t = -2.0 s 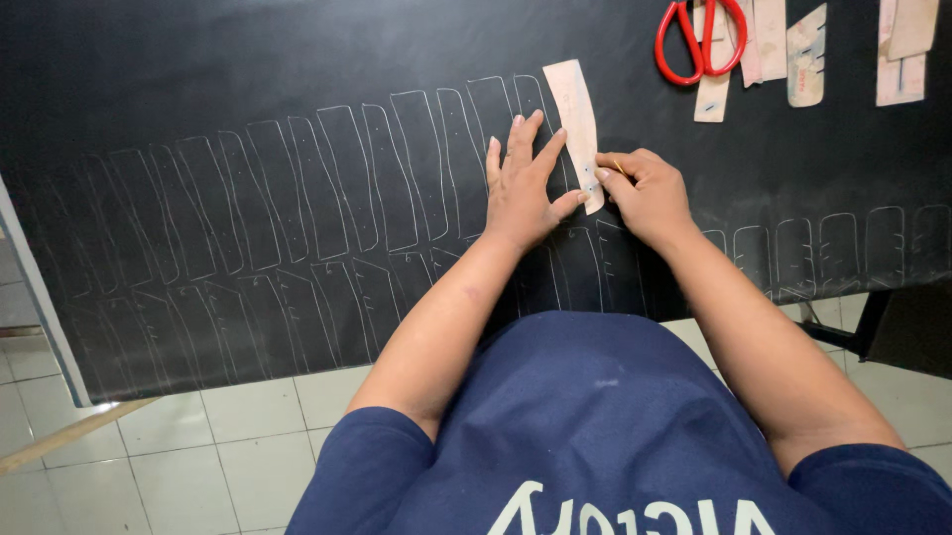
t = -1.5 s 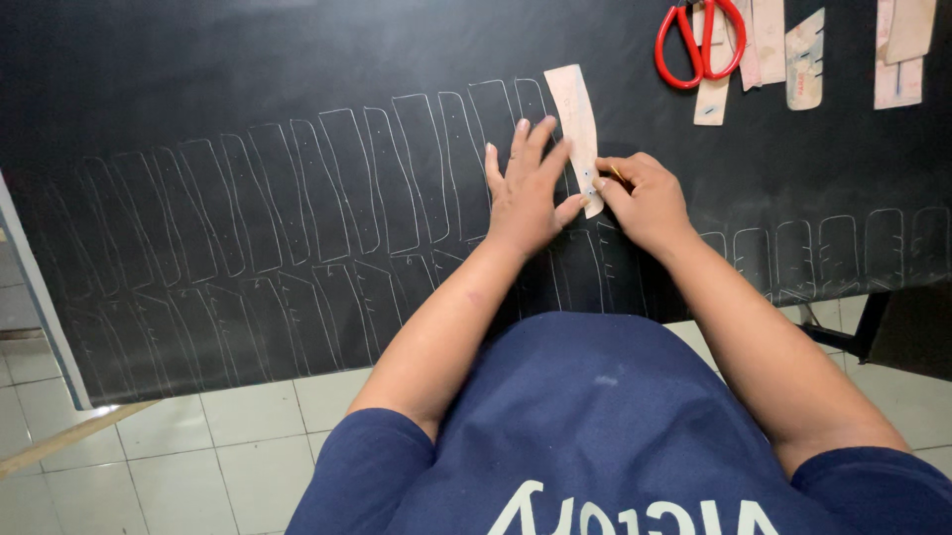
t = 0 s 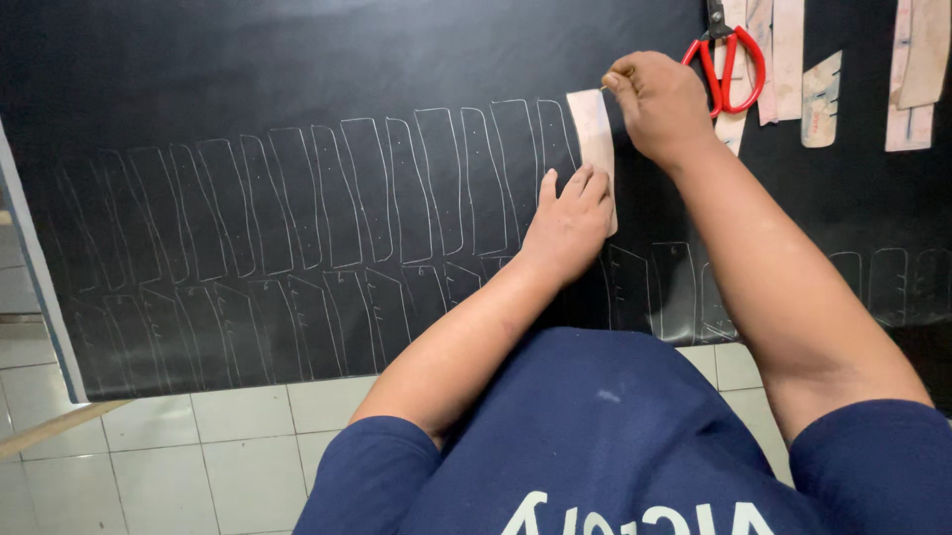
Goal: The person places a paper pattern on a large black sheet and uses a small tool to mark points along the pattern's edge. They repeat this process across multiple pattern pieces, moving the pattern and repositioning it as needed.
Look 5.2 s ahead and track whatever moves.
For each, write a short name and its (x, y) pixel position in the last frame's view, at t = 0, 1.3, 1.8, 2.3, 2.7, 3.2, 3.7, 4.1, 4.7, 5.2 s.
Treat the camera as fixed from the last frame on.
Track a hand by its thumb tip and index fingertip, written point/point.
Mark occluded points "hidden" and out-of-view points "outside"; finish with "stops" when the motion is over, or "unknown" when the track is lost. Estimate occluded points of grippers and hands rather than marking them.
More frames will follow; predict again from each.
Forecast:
long tapered paper pattern: (597, 152) (597, 159) (597, 159) (596, 157) (590, 160) (554, 161) (638, 192) (635, 159) (624, 161) (623, 163)
small brass marking tool: (610, 82) (613, 240) (630, 196) (630, 220) (664, 165) hidden hidden hidden hidden (675, 201)
red-handled scissors: (723, 56) (723, 56) (723, 56) (723, 56) (723, 56) outside outside hidden hidden hidden
pile of paper pattern strips: (759, 68) (759, 68) (759, 68) (759, 68) (759, 68) outside (811, 35) stops
left hand: (601, 215)/(604, 196) (576, 189)/(597, 183) (592, 203)/(593, 184) (590, 203)/(593, 184) (607, 212)/(590, 183) (577, 215)/(543, 182) (598, 188)/(602, 183) (611, 208)/(607, 159) (611, 216)/(608, 168) (611, 218)/(608, 172)
right hand: (608, 78)/(615, 76) (613, 243)/(616, 236) (630, 193)/(627, 192) (625, 219)/(625, 215) (664, 184)/(656, 164) (726, 54)/(721, 32) (681, 152)/(662, 176) (650, 188)/(651, 181) (646, 201)/(644, 186) (647, 217)/(642, 181)

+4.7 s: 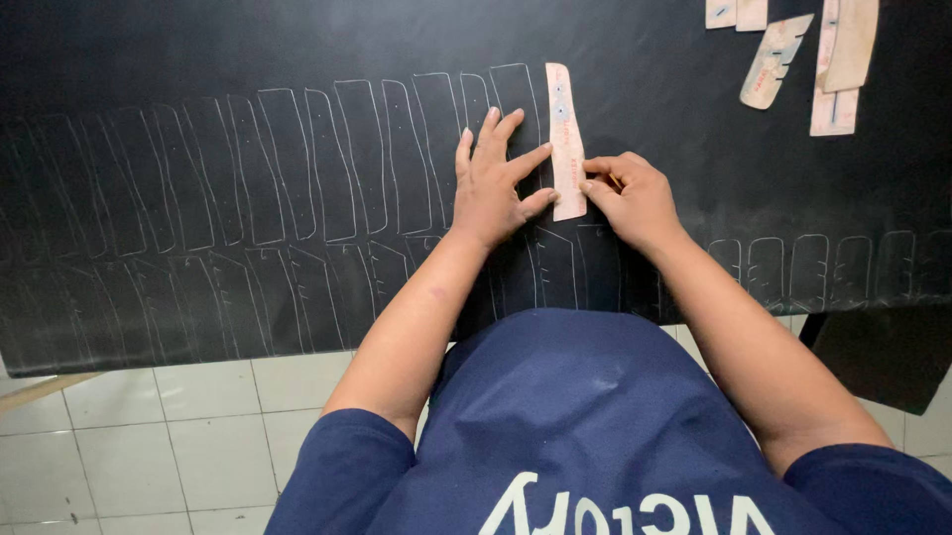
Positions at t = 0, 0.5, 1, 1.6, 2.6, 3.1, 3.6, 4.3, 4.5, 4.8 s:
small brass marking tool: hidden (615, 183) hidden hidden (568, 57) (608, 215) (576, 231) (571, 218) (577, 184) (587, 124)
left hand: (552, 198)/(549, 148) (552, 199)/(548, 152) (552, 201)/(548, 155) (574, 202)/(560, 167) (584, 199)/(579, 186) (574, 207)/(578, 156) (568, 197)/(562, 140) (541, 154)/(565, 142) (538, 155)/(565, 140) (563, 184)/(564, 140)
right hand: (587, 183)/(587, 168) (588, 199)/(584, 162) (588, 203)/(584, 164) (599, 142)/(593, 136) (564, 60)/(568, 55) (610, 222)/(613, 214) (576, 238)/(575, 229) (571, 213)/(574, 211) (569, 195)/(573, 191) (588, 125)/(591, 124)

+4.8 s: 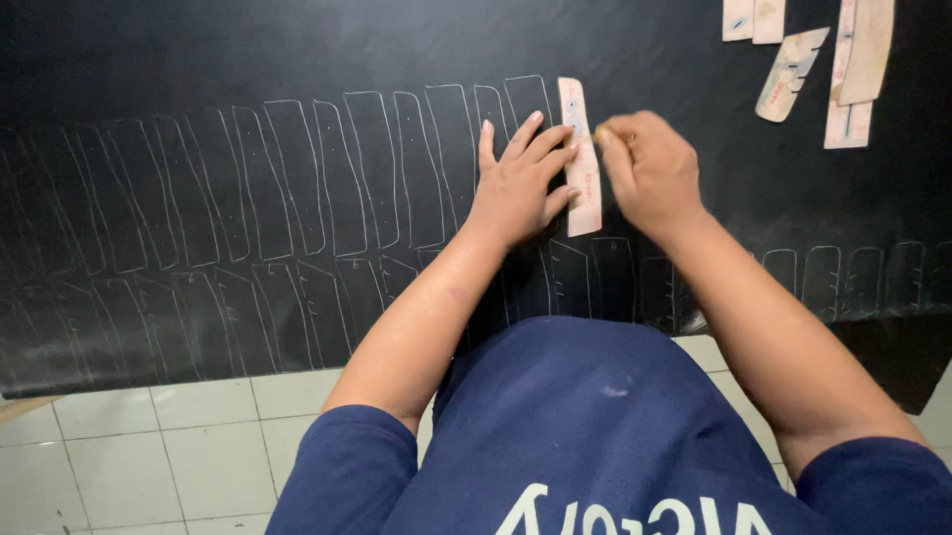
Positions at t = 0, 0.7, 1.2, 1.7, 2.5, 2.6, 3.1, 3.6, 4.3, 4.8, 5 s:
long tapered paper pattern: (580, 156) (580, 156) (578, 155) (598, 149) (608, 144) stops
small brass marking tool: (601, 135) (597, 124) (635, 132) (628, 198) (650, 181) (647, 183) (644, 189) (644, 191) (640, 192) stops
left hand: (573, 193)/(574, 149) (576, 196)/(574, 147) (570, 192)/(564, 145) (586, 197)/(587, 185) (600, 213)/(591, 145) stops
right hand: (602, 136)/(604, 135) (598, 118)/(597, 116) (623, 138)/(614, 154) (620, 211)/(608, 207) (627, 186)/(626, 168) (626, 195)/(626, 170) (624, 203)/(623, 172) stops

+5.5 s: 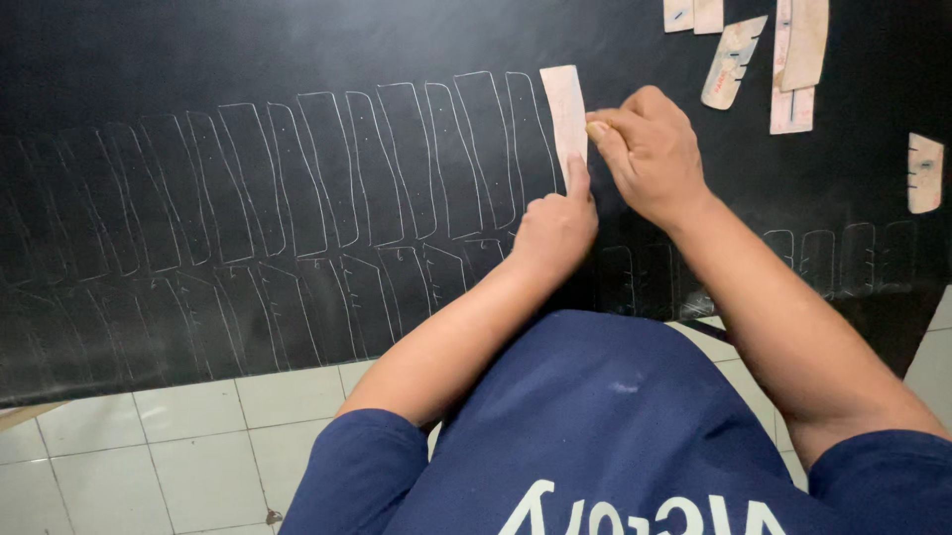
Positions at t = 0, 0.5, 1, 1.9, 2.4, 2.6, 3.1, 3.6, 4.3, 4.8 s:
long tapered paper pattern: (570, 137) (568, 126) (567, 130) (570, 136) (572, 138) (571, 139) (571, 139) (573, 139) (572, 142) (500, 150)
small brass marking tool: (593, 126) (568, 126) (560, 58) (614, 209) (591, 229) (590, 223) (605, 176) (610, 192) (622, 204) hidden
left hand: (588, 201)/(570, 160) (587, 206)/(568, 162) (588, 200)/(583, 182) (573, 203)/(578, 172) (565, 190)/(576, 164) (548, 173)/(574, 166) (546, 167)/(573, 163) (548, 170)/(572, 165) (567, 200)/(587, 162) (513, 202)/(510, 161)
right hand: (599, 137)/(596, 129) (564, 134)/(568, 133) (558, 59)/(562, 54) (608, 212)/(610, 206) (592, 237)/(590, 230) (588, 227)/(588, 221) (595, 174)/(594, 173) (605, 193)/(603, 186) (629, 196)/(620, 199) (678, 223)/(686, 197)

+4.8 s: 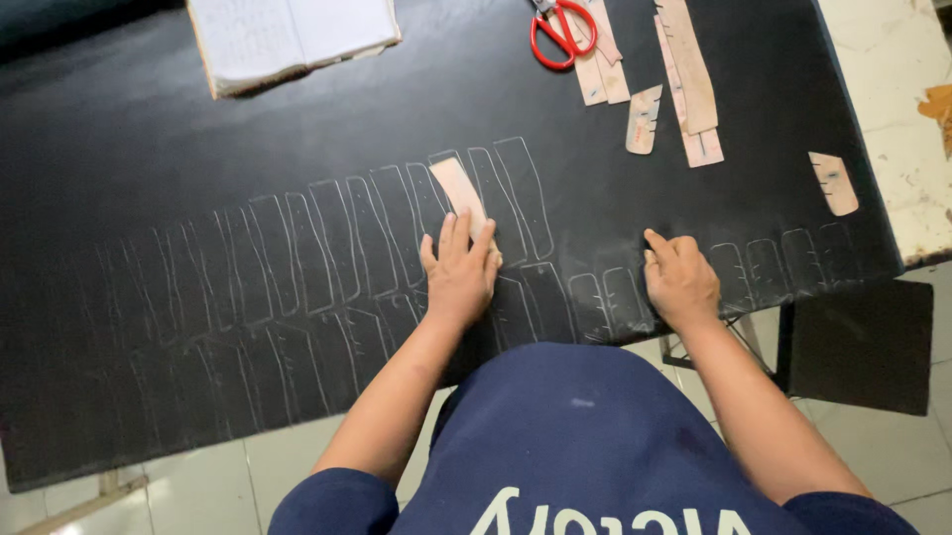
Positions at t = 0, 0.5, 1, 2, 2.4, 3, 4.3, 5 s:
short notched paper pattern: (835, 183) (835, 183) (835, 183) (802, 194) (785, 194) (772, 188) (783, 189) (794, 185)
large black sheet: (409, 215) (409, 215) (409, 215) (409, 215) (409, 215) (409, 215) (409, 215) (485, 254)
left hand: (496, 257)/(489, 223) (506, 254)/(481, 225) (491, 255)/(469, 227) (481, 270)/(460, 240) (651, 254)/(645, 225) (775, 237)/(769, 189) (744, 218)/(744, 182) (738, 265)/(735, 230)
right hand: (648, 259)/(648, 236) (710, 249)/(711, 224) (708, 251)/(709, 226) (804, 221)/(810, 203) (821, 213)/(824, 191) (808, 217)/(805, 192) (793, 214)/(799, 188) (754, 318)/(747, 311)

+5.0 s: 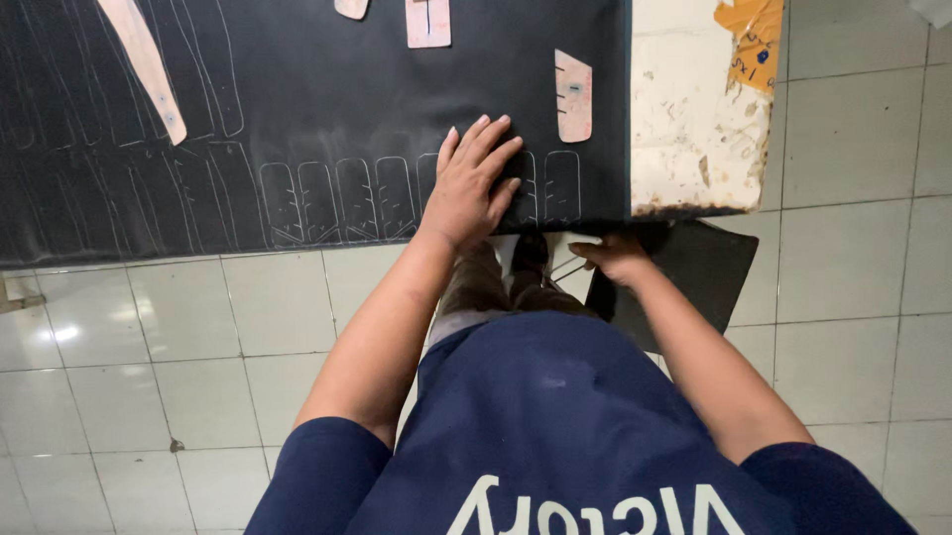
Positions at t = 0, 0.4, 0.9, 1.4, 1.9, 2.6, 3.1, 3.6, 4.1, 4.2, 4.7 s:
small brass marking tool: hidden hidden hidden hidden hidden hidden (632, 137) (623, 137) (613, 137) (611, 139) (607, 146)
large black sheet: (312, 126) (317, 144) (330, 179) (292, 90) (292, 90) (292, 90) (292, 90) (307, 96) stops
left hand: (514, 185)/(516, 143) (507, 182)/(516, 134) (494, 188)/(500, 142) (490, 195)/(498, 149) (487, 205)/(491, 161) (546, 166)/(558, 122) (553, 141)/(556, 87) stops
right hand: (568, 247)/(577, 238) (591, 308)/(592, 308) (617, 308)/(618, 306) (617, 269)/(625, 266) (590, 144)/(596, 120) (590, 156)/(592, 122) (606, 140)/(633, 114) (611, 134)/(626, 123) (597, 146)/(597, 121) (595, 150)/(596, 123) (591, 154)/(592, 125)

